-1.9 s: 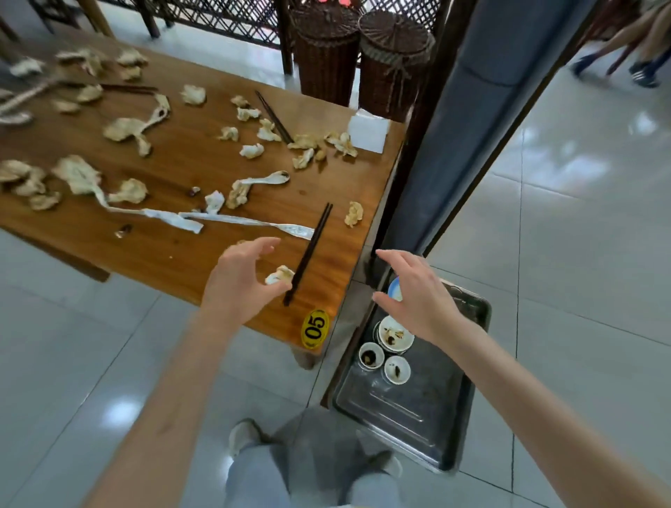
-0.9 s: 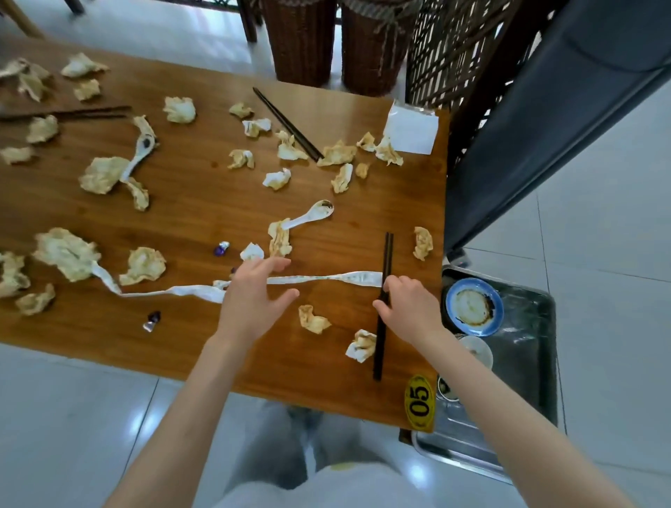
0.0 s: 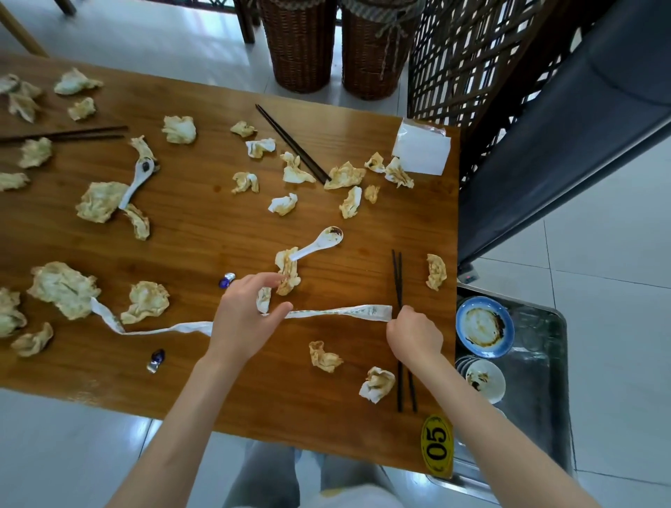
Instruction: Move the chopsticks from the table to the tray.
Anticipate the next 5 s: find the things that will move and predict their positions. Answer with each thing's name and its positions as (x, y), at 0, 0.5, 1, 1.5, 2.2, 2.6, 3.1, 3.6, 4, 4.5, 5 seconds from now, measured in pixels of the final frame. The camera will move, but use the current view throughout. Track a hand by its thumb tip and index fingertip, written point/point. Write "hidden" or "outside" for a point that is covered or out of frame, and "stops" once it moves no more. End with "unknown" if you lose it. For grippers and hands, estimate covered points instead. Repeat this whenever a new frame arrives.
black chopsticks: (402, 331) (349, 230) (293, 150) (291, 136) (292, 130) (237, 112) (179, 132) (171, 153) (172, 157) (165, 153) (134, 175)
black chopsticks: (294, 145) (294, 145) (294, 145) (304, 144) (302, 136) (232, 111) hidden hidden hidden hidden hidden
black chopsticks: (63, 135) (63, 135) (63, 135) (63, 135) (63, 135) (63, 135) (63, 135) (73, 144) (73, 145) (57, 85) (55, 166)
left hand: (292, 302)/(281, 275) (220, 261)/(213, 237) (167, 191)/(165, 169) (176, 180)/(176, 160) (151, 185)/(148, 164) (100, 182)/(99, 164) (60, 140)/(68, 125) (88, 134)/(95, 125) (92, 133)/(96, 131) (28, 82)/(35, 76) (8, 122)/(5, 121)
right hand: (399, 313)/(402, 320) (351, 245)/(353, 230) (296, 168)/(298, 151) (286, 134)/(294, 131) (289, 131)/(292, 131) (239, 114)/(241, 118) (176, 136)/(176, 140) (160, 154)/(163, 163) (159, 157)/(165, 165) (150, 152)/(156, 160) (114, 155)/(112, 167)

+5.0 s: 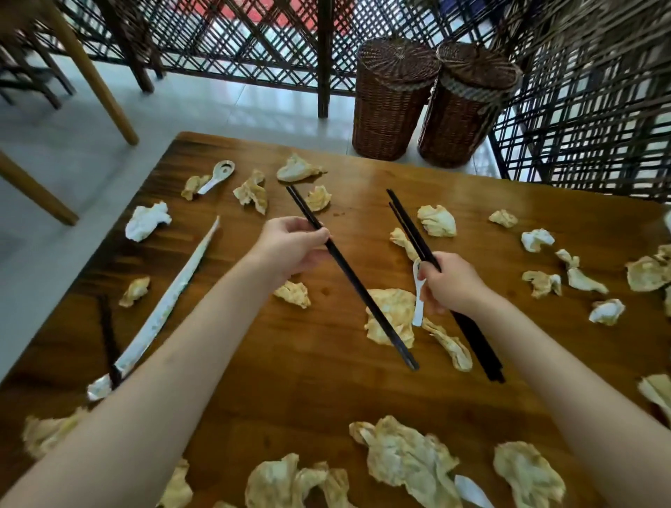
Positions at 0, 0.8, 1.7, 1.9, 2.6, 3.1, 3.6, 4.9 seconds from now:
black chopsticks: (445, 285) (441, 321) (437, 320) (422, 325) (285, 382) (287, 418) (290, 424) (284, 436)
black chopsticks: (351, 278) (403, 327) hidden hidden hidden hidden hidden hidden
black chopsticks: (109, 340) (109, 340) (109, 340) (109, 340) (109, 340) (161, 380) (163, 380) (216, 421)
left hand: (330, 230)/(326, 229) (376, 297)/(367, 292) (347, 305)/(343, 297) (287, 313)/(284, 305) (79, 303)/(71, 311) (127, 290)/(93, 298) (127, 293)/(100, 294) (94, 293)/(103, 286)
right hand: (422, 261)/(418, 275) (406, 299)/(408, 315) (407, 285)/(418, 320) (383, 298)/(380, 311) (252, 346)/(248, 355) (256, 371)/(252, 386) (260, 375)/(257, 386) (236, 375)/(236, 369)

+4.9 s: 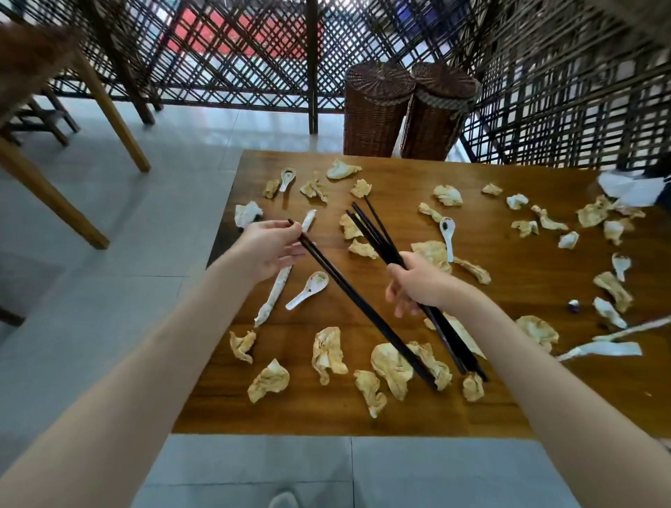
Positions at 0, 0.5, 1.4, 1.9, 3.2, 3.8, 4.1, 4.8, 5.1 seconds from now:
black chopsticks: (417, 290) (482, 305) (637, 335) outside outside outside outside outside outside
black chopsticks: (363, 305) (455, 323) hidden hidden hidden hidden hidden hidden hidden
left hand: (300, 229)/(298, 227) (373, 233)/(366, 233) (525, 255)/(514, 254) (642, 263)/(625, 259) outside outside outside outside outside
right hand: (385, 263)/(379, 265) (433, 275)/(424, 274) (568, 322)/(554, 309) outside/(658, 320) outside outside outside outside outside

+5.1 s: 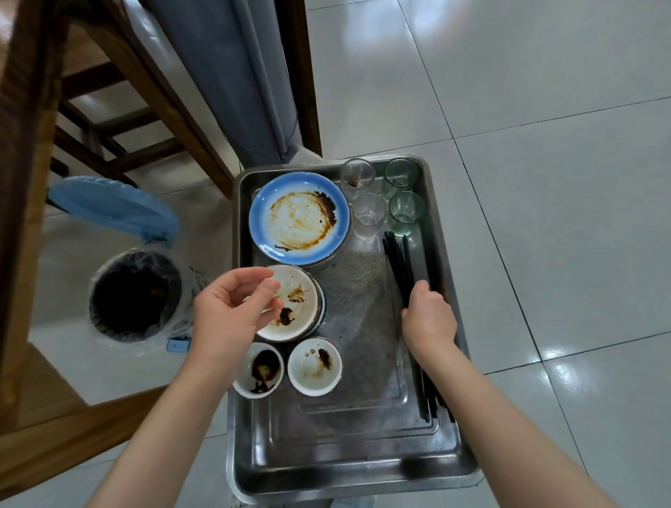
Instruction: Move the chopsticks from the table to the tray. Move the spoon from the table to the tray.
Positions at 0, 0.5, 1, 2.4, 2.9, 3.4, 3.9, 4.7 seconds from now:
left hand: (275, 280)/(277, 271) (280, 278)/(279, 270) (267, 275)/(261, 253) unknown
right hand: (415, 307)/(419, 296) (404, 312)/(413, 272) (395, 313)/(401, 262) outside outside outside outside outside

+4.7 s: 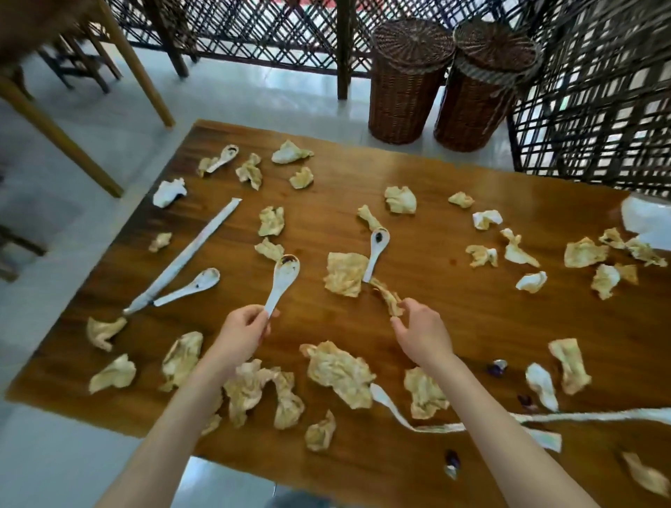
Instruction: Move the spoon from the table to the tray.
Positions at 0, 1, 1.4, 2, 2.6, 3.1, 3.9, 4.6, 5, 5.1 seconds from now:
white ceramic spoon: (282, 281) (251, 260) (199, 271) (200, 283) (205, 283) (183, 240) (175, 172) (180, 170) stops
white ceramic spoon: (375, 252) (369, 243) (330, 251) (281, 266) (263, 265) (252, 245) (238, 159) (230, 157) (225, 156) (224, 155)
white ceramic spoon: (191, 286) (191, 286) (191, 286) (203, 287) (210, 287) hidden hidden hidden hidden hidden
left hand: (264, 307)/(279, 313) (234, 284)/(247, 286) (176, 289)/(181, 293) (173, 290)/(167, 296) (182, 291)/(186, 295) (166, 254)/(174, 264) (169, 187)/(176, 196) (171, 182)/(178, 190) stops
right hand: (393, 313)/(399, 301) (375, 254)/(378, 265) (341, 266)/(337, 282) (295, 285)/(282, 303) (275, 284)/(262, 303) (263, 261)/(252, 278) (244, 171)/(243, 180) (235, 164)/(235, 171) (220, 173)/(226, 174) (227, 175)/(230, 177)

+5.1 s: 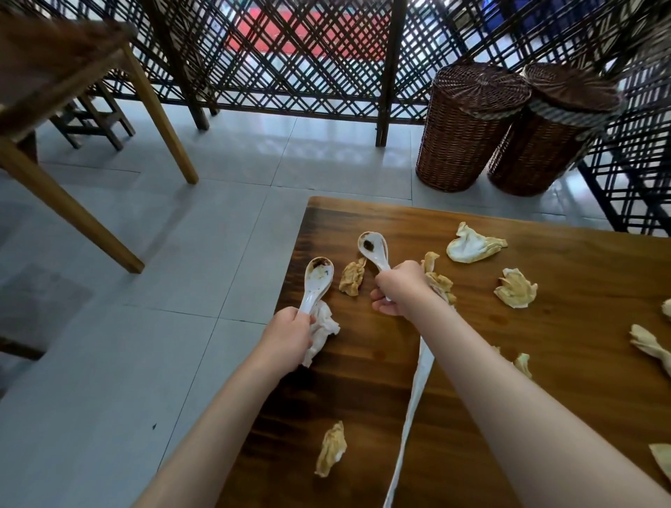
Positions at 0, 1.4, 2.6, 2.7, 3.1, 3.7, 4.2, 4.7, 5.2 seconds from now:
white ceramic spoon: (316, 283) (516, 484) hidden hidden hidden outside outside outside outside
white ceramic spoon: (375, 252) outside hidden hidden hidden hidden outside outside outside
left hand: (304, 306)/(314, 318) outside unknown
right hand: (380, 282)/(380, 283) outside unknown

